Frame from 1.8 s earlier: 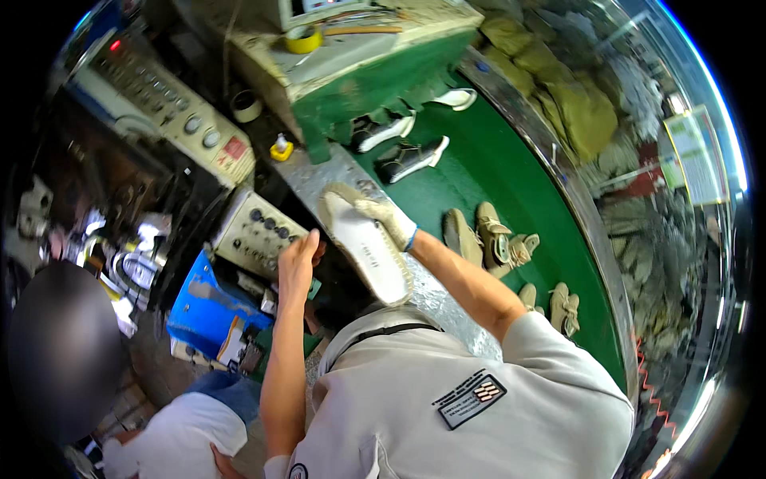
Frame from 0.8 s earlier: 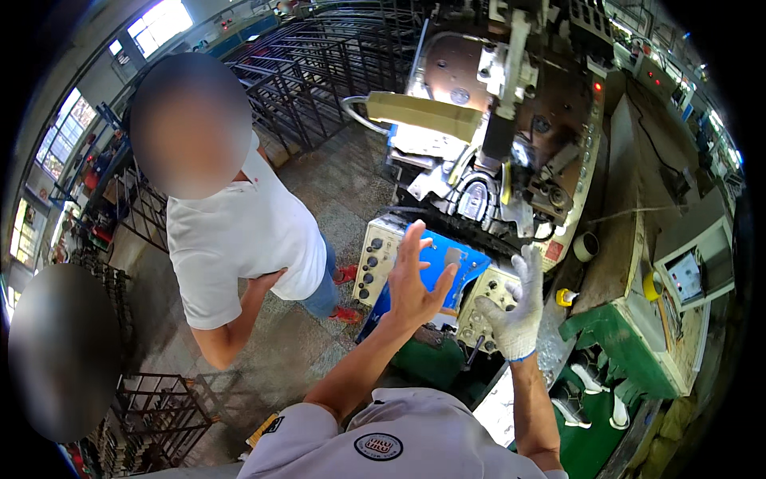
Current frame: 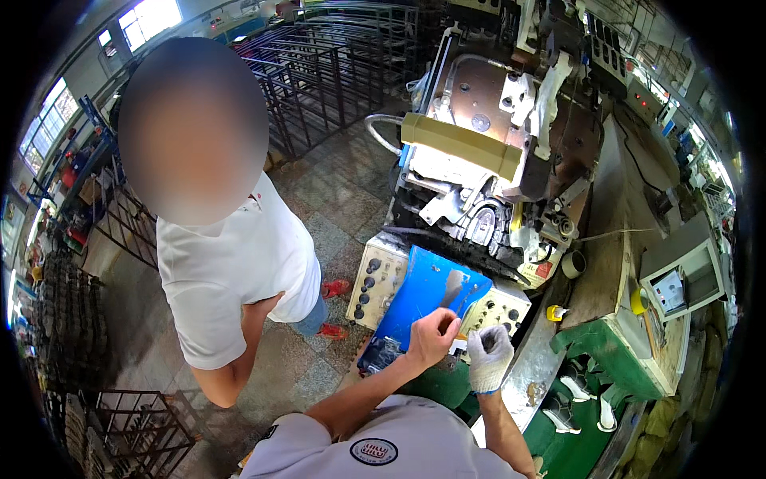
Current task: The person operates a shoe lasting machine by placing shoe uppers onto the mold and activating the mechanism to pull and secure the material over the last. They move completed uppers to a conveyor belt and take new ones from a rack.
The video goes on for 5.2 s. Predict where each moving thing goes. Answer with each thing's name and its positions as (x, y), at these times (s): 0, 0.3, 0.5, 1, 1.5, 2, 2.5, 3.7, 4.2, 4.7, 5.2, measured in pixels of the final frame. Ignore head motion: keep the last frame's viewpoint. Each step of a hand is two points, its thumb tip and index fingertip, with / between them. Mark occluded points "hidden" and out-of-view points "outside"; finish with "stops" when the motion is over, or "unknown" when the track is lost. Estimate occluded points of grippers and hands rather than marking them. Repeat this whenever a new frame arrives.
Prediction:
black shoe with yellow laces: (559, 417) (559, 417) (559, 417) (559, 417) (559, 417) (559, 417) (559, 417) (559, 417) (554, 418) (508, 333) (475, 283)
left hand: (456, 320)/(452, 320) (451, 306)/(448, 291) (430, 304)/(432, 306) (447, 296)/(449, 303) (455, 317)/(454, 325) (462, 319)/(462, 319) (473, 327)/(472, 320) (459, 341)/(458, 337) (457, 341)/(454, 338) (500, 294)/(501, 293) (451, 252)/(449, 245)
right hand: (474, 333)/(481, 340) (473, 325)/(481, 320) (463, 328)/(470, 325) (470, 327)/(475, 324) (468, 334)/(467, 340) (467, 337)/(468, 337) (497, 360)/(493, 367) (551, 410)/(546, 410) (560, 424)/(553, 414) (527, 332)/(511, 325) (498, 280)/(488, 273)

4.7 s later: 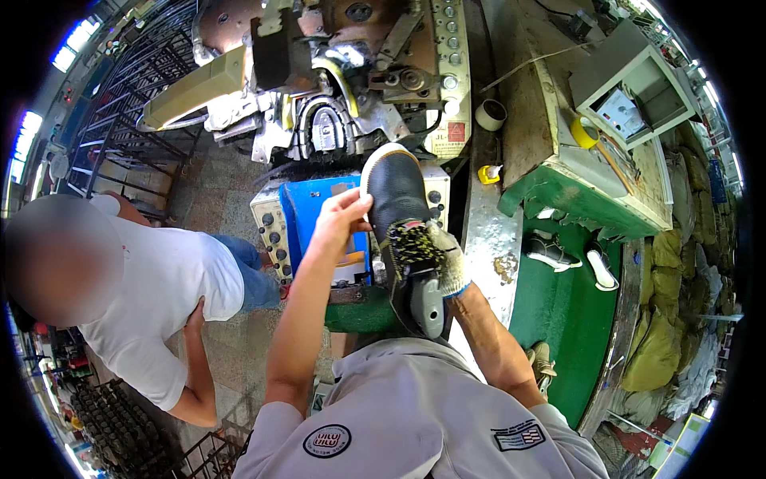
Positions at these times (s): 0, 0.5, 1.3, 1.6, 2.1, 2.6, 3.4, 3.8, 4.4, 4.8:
black shoe with yellow laces: (403, 234) (332, 195) (327, 172) (325, 168) (328, 172) (332, 176) (326, 174) (320, 179) (322, 176) (334, 170)
left hand: (367, 197)/(374, 193) (302, 178)/(301, 170) (302, 178)/(328, 176) (303, 170)/(330, 169) (305, 173)/(331, 171) (305, 175)/(335, 172) (342, 210)/(303, 186) (337, 211)/(304, 189) (342, 208)/(308, 188) (348, 205)/(311, 183)
right hand: (428, 222)/(407, 222) (357, 183)/(348, 178) (348, 159)/(342, 162) (349, 153)/(340, 160) (352, 158)/(343, 167) (356, 163)/(346, 174) (368, 276)/(383, 250) (361, 276)/(376, 249) (364, 272)/(379, 244) (385, 254)/(388, 235)

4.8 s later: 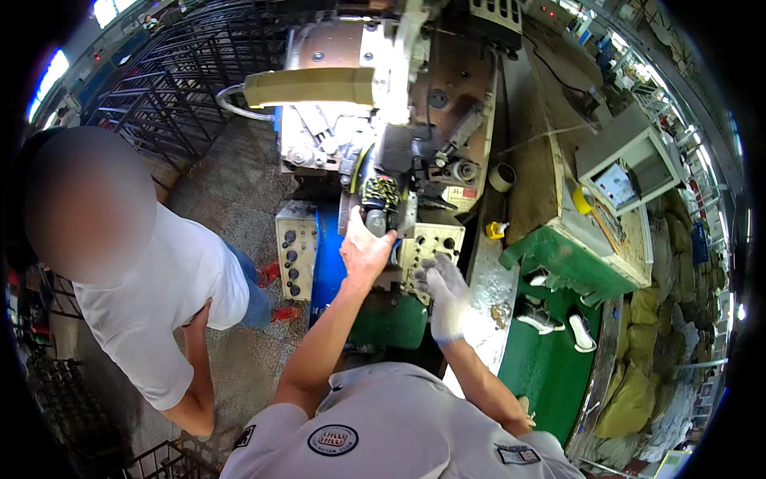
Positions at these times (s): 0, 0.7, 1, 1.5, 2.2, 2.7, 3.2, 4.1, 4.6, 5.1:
black shoe with yellow laces: (379, 200) (418, 270) (430, 284) (470, 315) (528, 375) (524, 382) stops
black shoe with yellow laces: (540, 317) (540, 317) (540, 317) (540, 317) (540, 317) (532, 326) (502, 285) (376, 198) stops
left hand: (390, 233)/(357, 207) (378, 283)/(401, 287) (422, 216)/(433, 232) (480, 265)/(468, 273) (387, 290)/(385, 281) (369, 287)/(366, 278) (440, 250)/(434, 246) (350, 195)/(350, 191) (349, 195)/(373, 203) (352, 202)/(371, 205)
right hand: (429, 278)/(429, 264) (456, 232)/(427, 218) (442, 268)/(443, 234) (481, 285)/(476, 273) (530, 378)/(531, 380) (531, 318)/(528, 323) (515, 290)/(496, 280) (397, 194)/(387, 195) (398, 191)/(384, 195) (396, 196)/(382, 202)

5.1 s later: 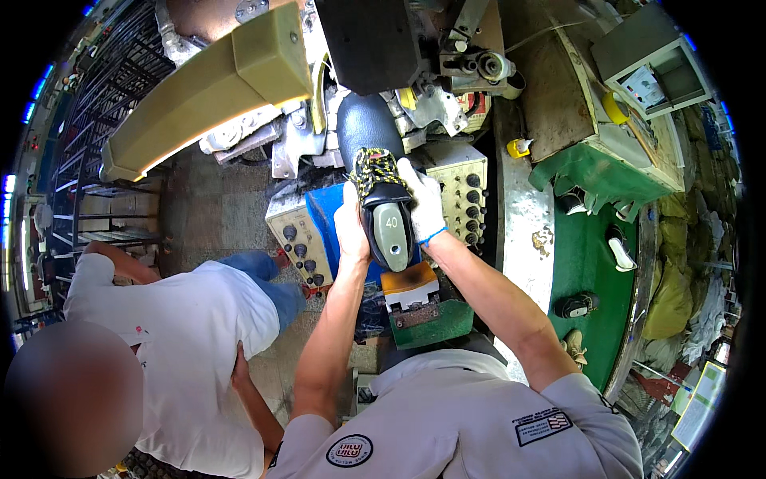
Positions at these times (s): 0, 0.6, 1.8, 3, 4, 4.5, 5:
black shoe with yellow laces: (377, 177) (378, 212) (363, 212) hidden hidden hidden hidden
black shoe with yellow laces: (571, 202) (571, 202) (562, 210) (400, 210) (385, 180) (390, 179) (377, 185)
left hand: (348, 188)/(373, 179) (357, 220)/(338, 205) (382, 229)/(351, 218) (358, 196)/(344, 174) (350, 185)/(383, 181) (354, 185)/(389, 183) (341, 177)/(374, 180)
right hand: (403, 162)/(386, 173) (472, 197)/(456, 190) (575, 211)/(568, 205) (429, 190)/(407, 178) (413, 155)/(398, 160) (416, 160)/(402, 163) (404, 161)/(388, 166)

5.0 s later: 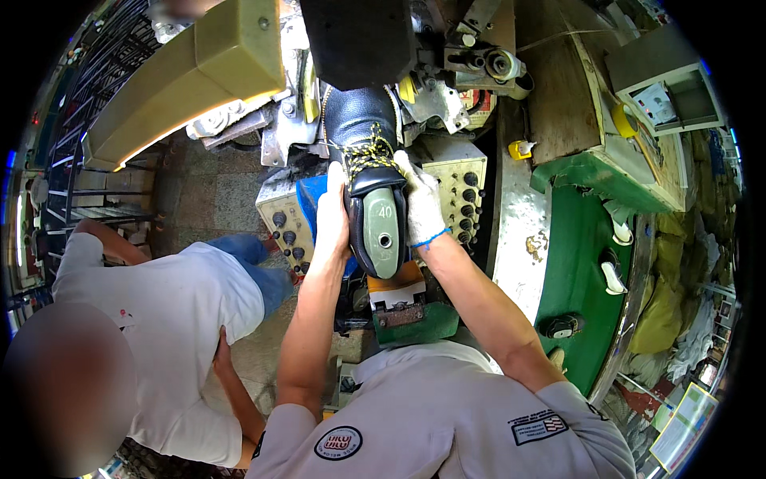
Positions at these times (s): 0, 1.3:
left hand: (332, 168)/(367, 172) (350, 221)/(352, 211)
right hand: (399, 155)/(382, 159) (452, 179)/(432, 176)

